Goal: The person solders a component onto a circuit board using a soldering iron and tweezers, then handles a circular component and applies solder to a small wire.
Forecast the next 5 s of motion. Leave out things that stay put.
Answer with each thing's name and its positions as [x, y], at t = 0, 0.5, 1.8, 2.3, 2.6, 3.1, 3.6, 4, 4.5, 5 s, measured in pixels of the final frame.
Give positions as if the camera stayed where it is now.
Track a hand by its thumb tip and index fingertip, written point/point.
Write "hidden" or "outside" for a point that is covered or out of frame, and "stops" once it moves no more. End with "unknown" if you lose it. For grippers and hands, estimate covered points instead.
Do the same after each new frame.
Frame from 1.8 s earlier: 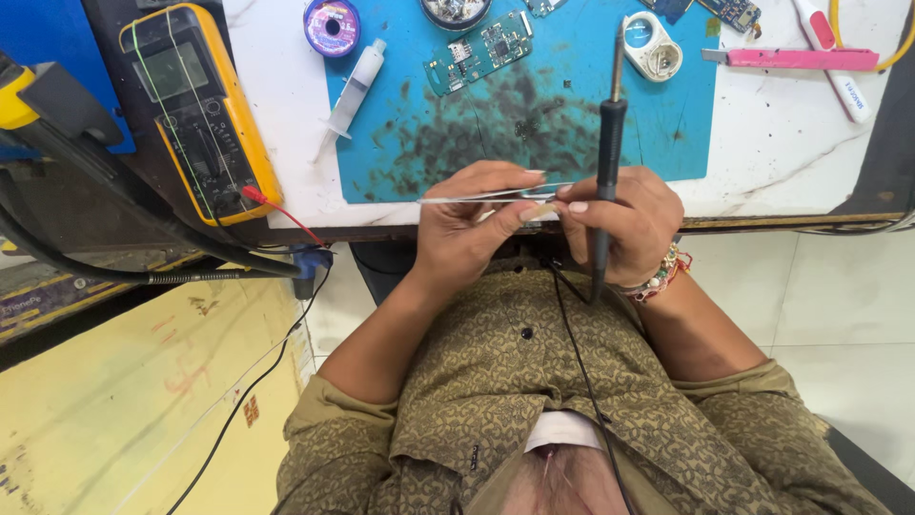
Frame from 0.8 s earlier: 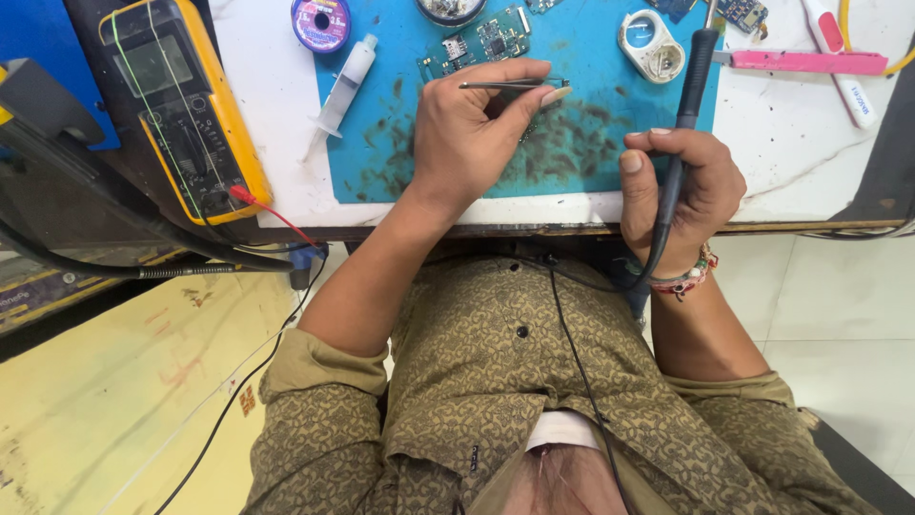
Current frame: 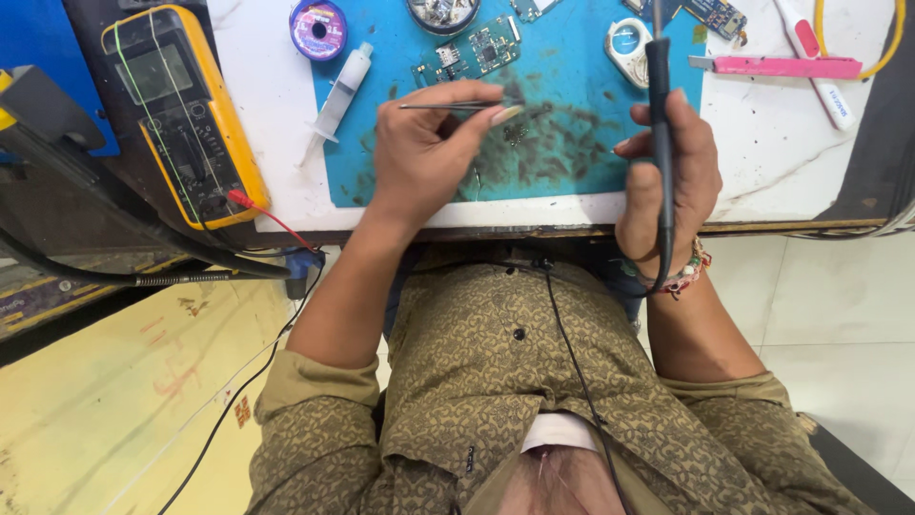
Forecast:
black soldering iron: [662, 132] [593, 182] [579, 184] stops
metal tweezers: [457, 106] [436, 104] stops
tiny black electronic component: [520, 102] [485, 104] stops
left hand: [497, 111]/[497, 92] [475, 113]/[472, 95] stops
right hand: [645, 173]/[677, 105] [570, 170]/[582, 161] [557, 175]/[565, 165] stops

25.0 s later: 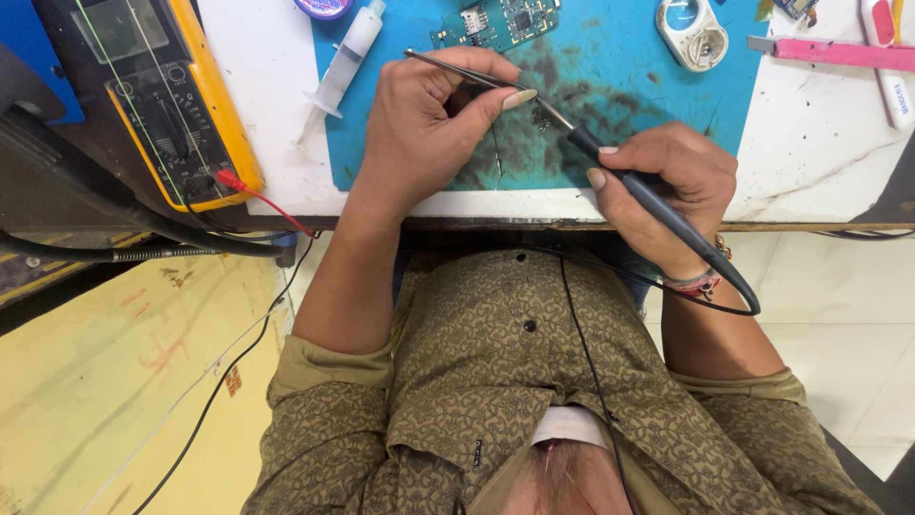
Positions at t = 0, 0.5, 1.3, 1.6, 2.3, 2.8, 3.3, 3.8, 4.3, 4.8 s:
black soldering iron: [623, 175] [627, 175] [648, 177] [621, 180] [603, 185] [596, 181] stops
metal tweezers: [466, 72] [465, 71] [464, 77] [478, 101] [464, 103] stops
right hand: [599, 169]/[611, 154] [601, 169]/[613, 155] [620, 162]/[634, 149] [601, 167]/[616, 152] [576, 169]/[598, 162] [570, 165]/[591, 158] stops

